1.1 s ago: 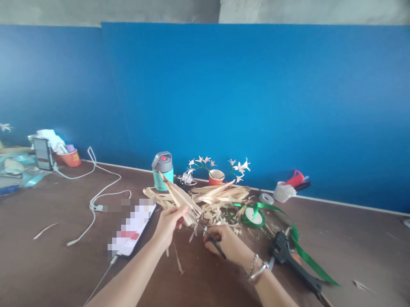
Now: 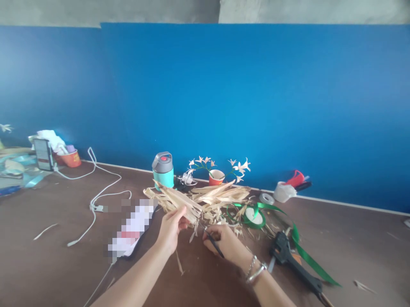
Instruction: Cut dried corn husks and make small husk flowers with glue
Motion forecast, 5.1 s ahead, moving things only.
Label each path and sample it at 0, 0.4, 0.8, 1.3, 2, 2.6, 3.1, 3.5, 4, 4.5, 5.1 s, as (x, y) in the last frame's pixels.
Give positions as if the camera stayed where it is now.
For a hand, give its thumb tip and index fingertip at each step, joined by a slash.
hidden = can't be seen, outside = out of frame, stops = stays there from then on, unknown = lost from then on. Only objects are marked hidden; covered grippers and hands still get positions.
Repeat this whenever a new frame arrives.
black-handled scissors: (211, 239) (210, 239) (210, 239) (210, 240) (208, 239) (207, 237) (208, 237) (208, 237) (214, 249) (201, 261) (200, 273)
large dried corn husk: (178, 201) (179, 202) (180, 203) (181, 204) (172, 193) (182, 197) (186, 198) (186, 198) (189, 197) (187, 197) (185, 200)
left hand: (188, 208)/(188, 211) (190, 210)/(189, 212) (190, 211)/(189, 213) (193, 213)/(191, 216) (178, 203)/(177, 209) (184, 206)/(185, 211) (188, 208)/(189, 216) (189, 209)/(190, 215) (189, 211)/(191, 215) (184, 206)/(180, 194) (181, 204)/(180, 191)
right hand: (205, 244)/(205, 244) (206, 245)/(205, 244) (206, 243)/(204, 244) (205, 242)/(203, 241) (205, 250)/(204, 249) (204, 247)/(204, 247) (204, 247)/(204, 248) (205, 247)/(206, 248) (207, 257)/(208, 246) (202, 268)/(202, 260) (208, 265)/(202, 261)

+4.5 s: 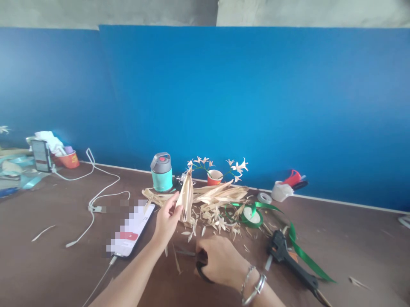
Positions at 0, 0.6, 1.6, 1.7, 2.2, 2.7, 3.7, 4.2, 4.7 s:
black-handled scissors: (199, 260) (198, 272) stops
small cut husk petal: (203, 230) (203, 230) (199, 226) (199, 225) (199, 222) stops
left hand: (182, 206)/(179, 194) (180, 204)/(178, 191) (196, 233)/(200, 236) (196, 233)/(200, 234) (196, 225)/(199, 227) (197, 224)/(200, 227) (194, 223)/(197, 225) (197, 225)/(202, 230) (197, 223)/(201, 228)
right hand: (200, 267)/(201, 259) (206, 264)/(200, 261) (207, 234)/(206, 237) (206, 233)/(205, 235) (208, 228)/(202, 223) (209, 226)/(204, 228) (211, 225)/(209, 228) (209, 227)/(206, 230) (211, 227)/(207, 224)

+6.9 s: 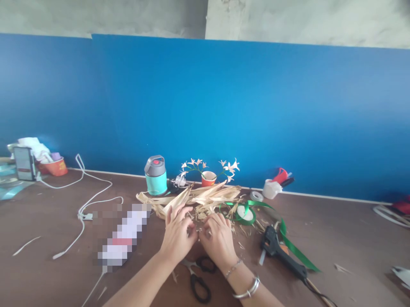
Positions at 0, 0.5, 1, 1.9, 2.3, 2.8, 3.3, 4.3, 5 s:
left hand: (191, 226)/(194, 231) (193, 228)/(195, 231) (182, 223)/(183, 229) (189, 232)/(193, 232) (186, 228)/(192, 227) (192, 224)/(193, 229) (192, 228)/(195, 230) (194, 227)/(197, 228) (177, 215)/(178, 222)
right hand: (207, 228)/(206, 233) (204, 229)/(201, 233) (206, 230)/(204, 235) (200, 232)/(195, 233) (205, 222)/(203, 228) (203, 229)/(197, 226) (202, 227)/(199, 231) (203, 226)/(199, 229) (205, 227)/(204, 233)

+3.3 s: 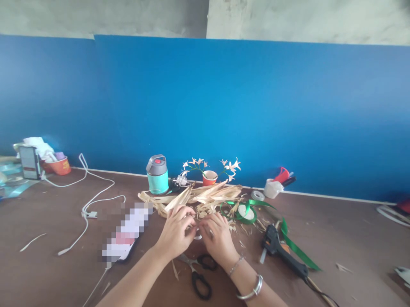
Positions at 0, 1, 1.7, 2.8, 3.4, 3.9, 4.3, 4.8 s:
left hand: (194, 226)/(196, 228) (195, 226)/(198, 227) (178, 214)/(180, 220) (181, 221)/(185, 225) (194, 225)/(197, 225) (195, 227)/(198, 230) (193, 224)/(196, 228) (195, 227)/(198, 229)

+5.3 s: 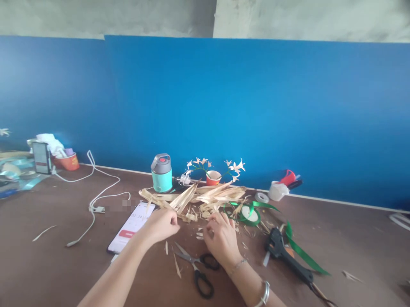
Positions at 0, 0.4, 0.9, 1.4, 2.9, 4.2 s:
small cut husk petal: (167, 247) (168, 248) (194, 233) (196, 232) (199, 224) (200, 222)
left hand: (174, 227)/(174, 230) (164, 250)/(165, 251) (188, 238)/(190, 234) (193, 235)/(193, 229) (197, 223)/(197, 227) (199, 222)/(199, 227)
right hand: (209, 228)/(209, 233) (211, 224)/(208, 226) (206, 231)/(196, 218) (203, 234)/(198, 235) (206, 228)/(201, 226) (205, 223)/(202, 226)

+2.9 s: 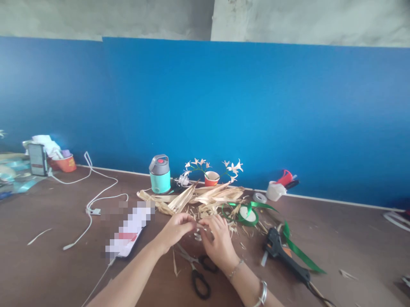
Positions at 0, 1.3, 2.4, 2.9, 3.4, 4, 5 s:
right hand: (205, 229)/(200, 227) (203, 224)/(201, 227) (201, 224)/(201, 226) (204, 226)/(204, 231) (201, 229)/(202, 233) (207, 228)/(207, 233) (207, 227)/(204, 230)

